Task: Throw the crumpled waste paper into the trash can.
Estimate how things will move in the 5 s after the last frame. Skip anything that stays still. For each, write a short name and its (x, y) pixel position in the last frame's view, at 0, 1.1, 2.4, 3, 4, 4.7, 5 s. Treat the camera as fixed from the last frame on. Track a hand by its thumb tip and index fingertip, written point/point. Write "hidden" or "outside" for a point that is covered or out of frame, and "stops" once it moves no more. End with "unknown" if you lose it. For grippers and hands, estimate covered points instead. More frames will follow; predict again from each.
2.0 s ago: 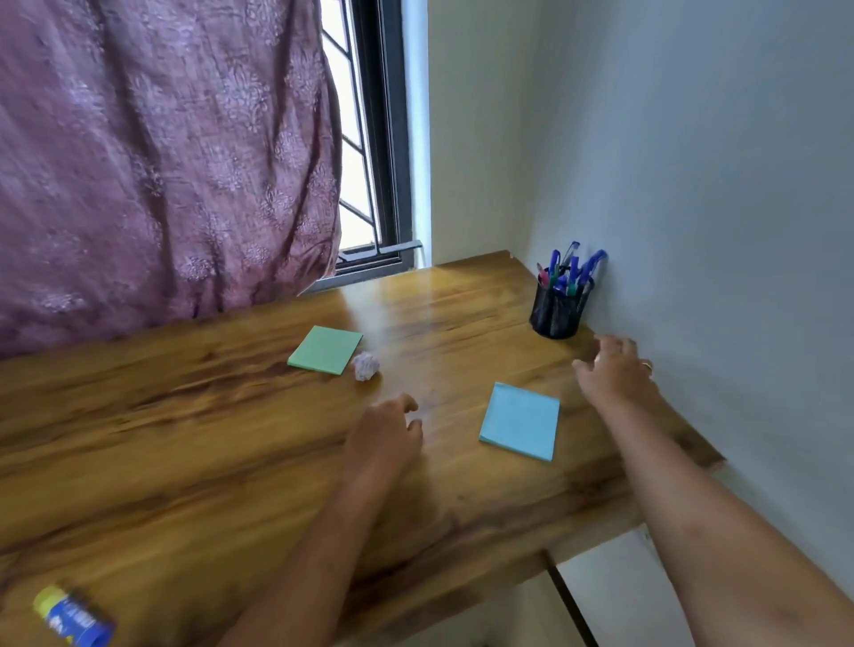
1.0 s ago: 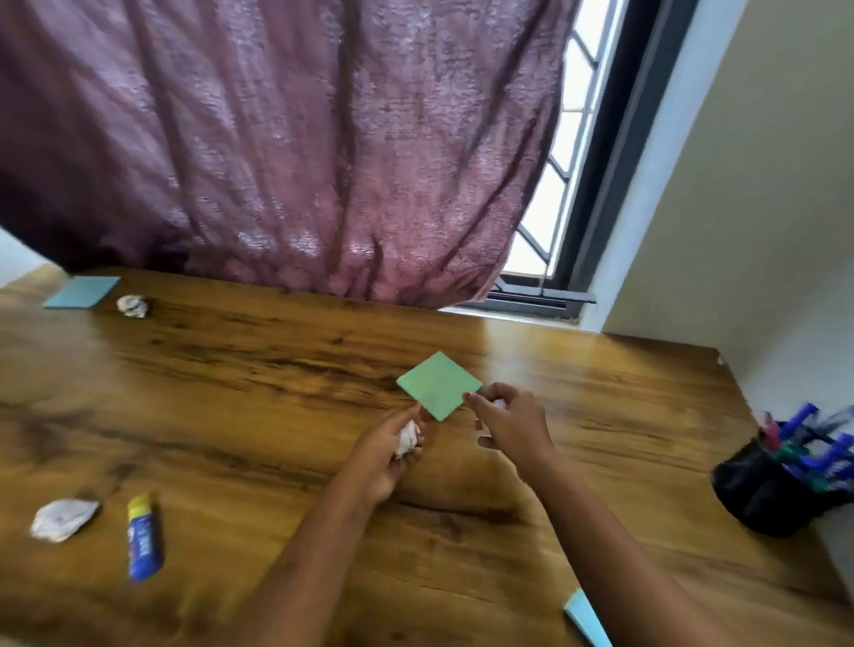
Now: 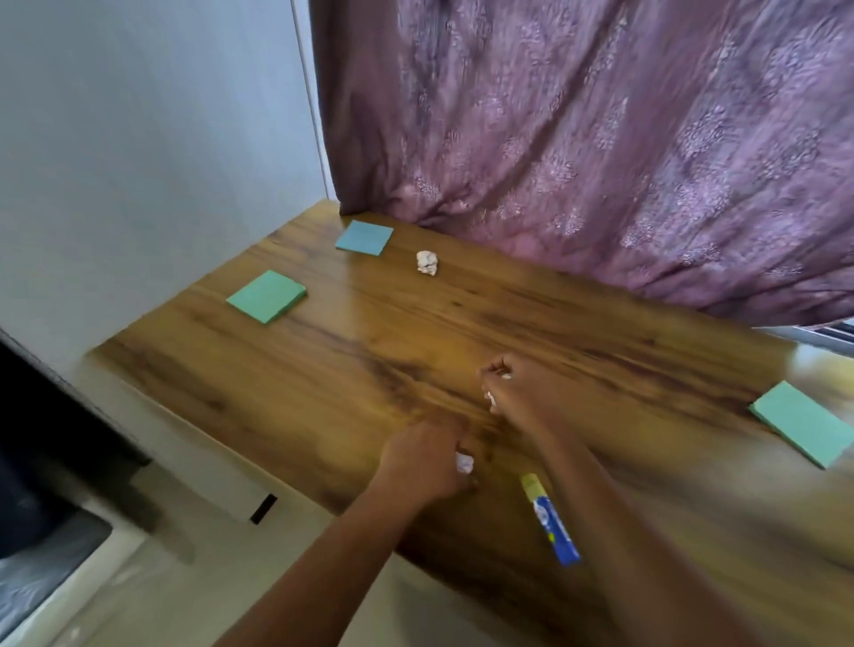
crumpled paper ball: (494, 396) hidden outside hidden outside hidden hidden
crumpled paper ball: hidden (365, 294) outside hidden outside hidden hidden
crumpled paper ball: (463, 463) (367, 274) (661, 635) hidden outside hidden hidden
crumpled paper ball: (427, 263) (421, 268) outside hidden outside hidden hidden
left hand: (474, 471)/(457, 435) (372, 255)/(376, 274) (637, 595)/(671, 609) unknown
right hand: (479, 368)/(480, 376) (410, 268)/(420, 264) outside/(635, 630) unknown

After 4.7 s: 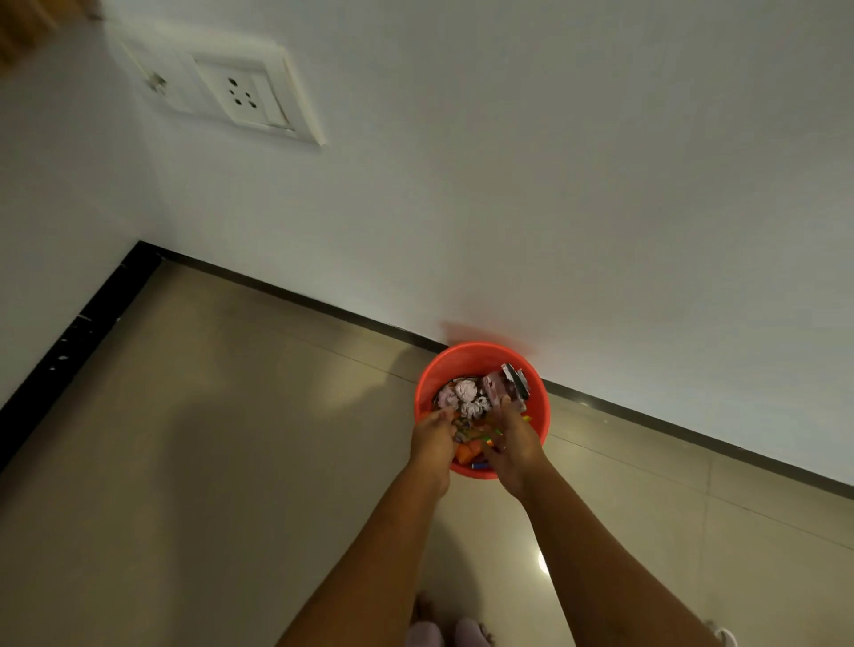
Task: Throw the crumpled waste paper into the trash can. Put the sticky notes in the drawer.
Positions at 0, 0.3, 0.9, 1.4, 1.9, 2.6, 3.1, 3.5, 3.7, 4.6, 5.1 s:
left hand: (453, 414)/(463, 413) (427, 406)/(439, 401) unknown
right hand: (498, 406)/(485, 408) (477, 384)/(448, 392) unknown

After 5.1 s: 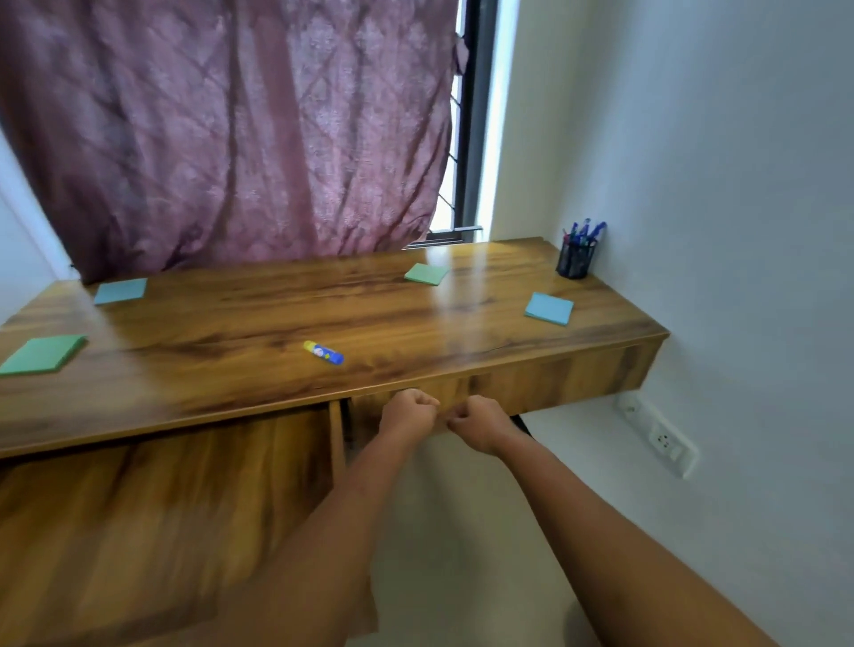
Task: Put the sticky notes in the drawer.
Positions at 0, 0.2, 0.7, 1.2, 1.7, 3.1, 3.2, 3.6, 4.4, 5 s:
blue sticky note pad: (548, 308) (548, 308) (548, 308) (500, 295) (470, 267) (417, 383) (402, 409) (351, 467) (311, 561) (296, 567)
green sticky note pad: (426, 273) (426, 273) (426, 273) (432, 271) (430, 280) (316, 403) (297, 440) (241, 510) (225, 577) (248, 576)
left hand: (431, 410)/(440, 411) (453, 361)/(460, 361) (477, 313)/(483, 310) (431, 271)/(418, 268) (438, 281)/(406, 261) (306, 427)/(299, 415) (287, 461)/(278, 449) (211, 540)/(203, 521) (195, 605)/(195, 553) (218, 602)/(226, 532)
right hand: (451, 420)/(447, 430) (490, 371)/(488, 377) (541, 311)/(562, 315) (496, 290)/(510, 263) (470, 247)/(472, 248) (419, 353)/(431, 376) (404, 377)/(416, 393) (374, 441)/(370, 438) (320, 516)/(316, 514) (282, 565)/(293, 532)

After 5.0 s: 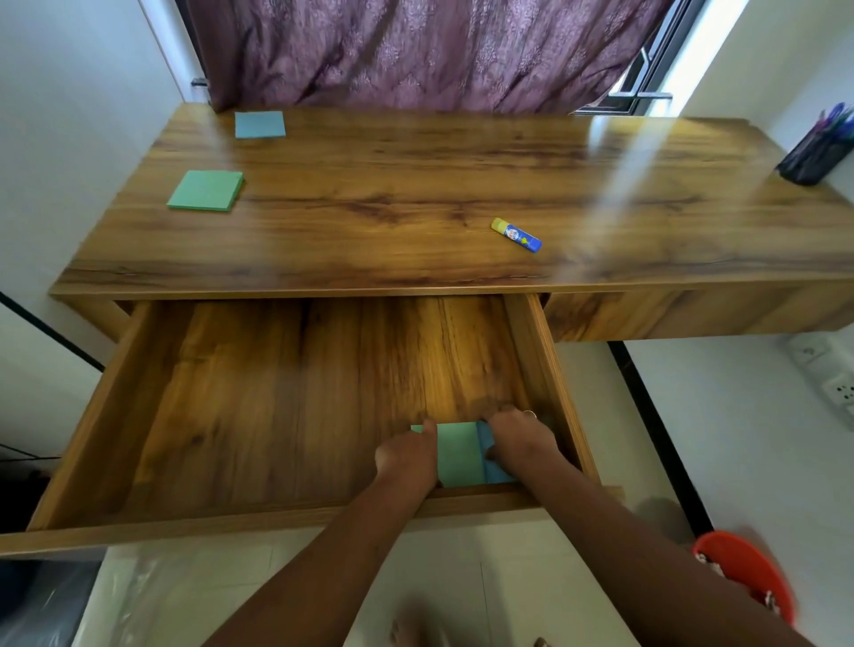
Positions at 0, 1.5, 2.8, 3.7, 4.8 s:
blue sticky note pad: (259, 124) (259, 124) (264, 164) (320, 247) (486, 382)
green sticky note pad: (205, 189) (205, 189) (198, 154) (222, 229) (445, 387)
left hand: (432, 472)/(425, 410) (220, 201)/(198, 194) (220, 167)/(187, 144) (250, 248)/(215, 217) (433, 418)/(455, 357)
right hand: (487, 451)/(488, 420) (265, 203)/(265, 198) (258, 164)/(271, 157) (344, 244)/(336, 224) (468, 395)/(470, 358)

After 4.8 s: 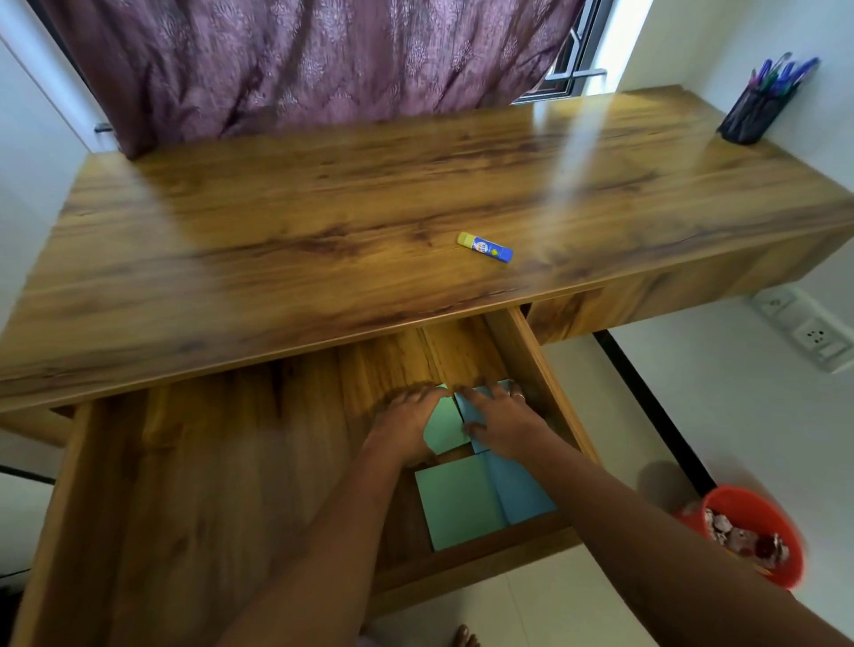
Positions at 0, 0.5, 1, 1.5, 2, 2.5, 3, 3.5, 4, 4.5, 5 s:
blue sticky note pad: (483, 407) (490, 406) (496, 408) (499, 414) stops
blue and yellow glue stick: (484, 247) (484, 247) (484, 247) (484, 247) (484, 247) (480, 241) (415, 334) (381, 515) stops
left hand: (436, 458)/(446, 387) (454, 454)/(446, 396) (458, 461)/(452, 402) (439, 474)/(454, 429) (419, 373)/(426, 363) (394, 339)/(400, 334) (380, 394)/(383, 387) (364, 504)/(365, 490) (381, 524)/(373, 494) (367, 512)/(364, 488) (508, 437)/(511, 421)
right hand: (467, 426)/(461, 384) (475, 431)/(468, 390) (479, 447)/(468, 413) (483, 456)/(475, 444) (483, 315)/(475, 312) (486, 270)/(482, 246) (415, 353)/(428, 329) (373, 532)/(385, 464) (380, 535)/(392, 466) (409, 529)/(412, 466) (501, 470)/(504, 455)

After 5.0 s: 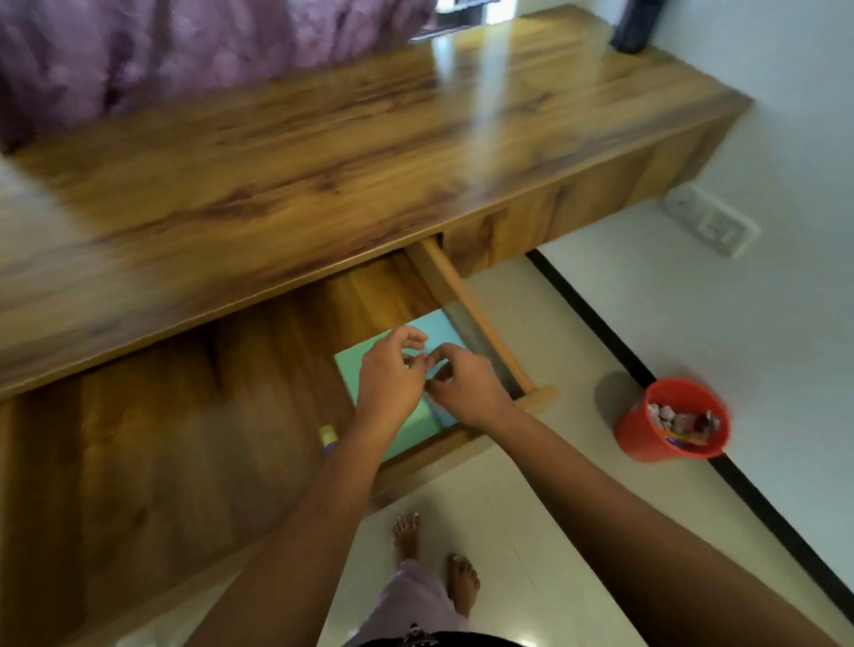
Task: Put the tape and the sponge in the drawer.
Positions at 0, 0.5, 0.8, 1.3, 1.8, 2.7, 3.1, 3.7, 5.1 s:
black tape roll: hidden outside outside outside outside outside outside (753, 630) outside
left hand: (424, 351)/(425, 336) (766, 472)/(787, 471) outside outside outside outside outside (771, 630)/(761, 636) outside
right hand: (424, 382)/(427, 370) (729, 494)/(731, 493) outside outside outside outside outside outside outside

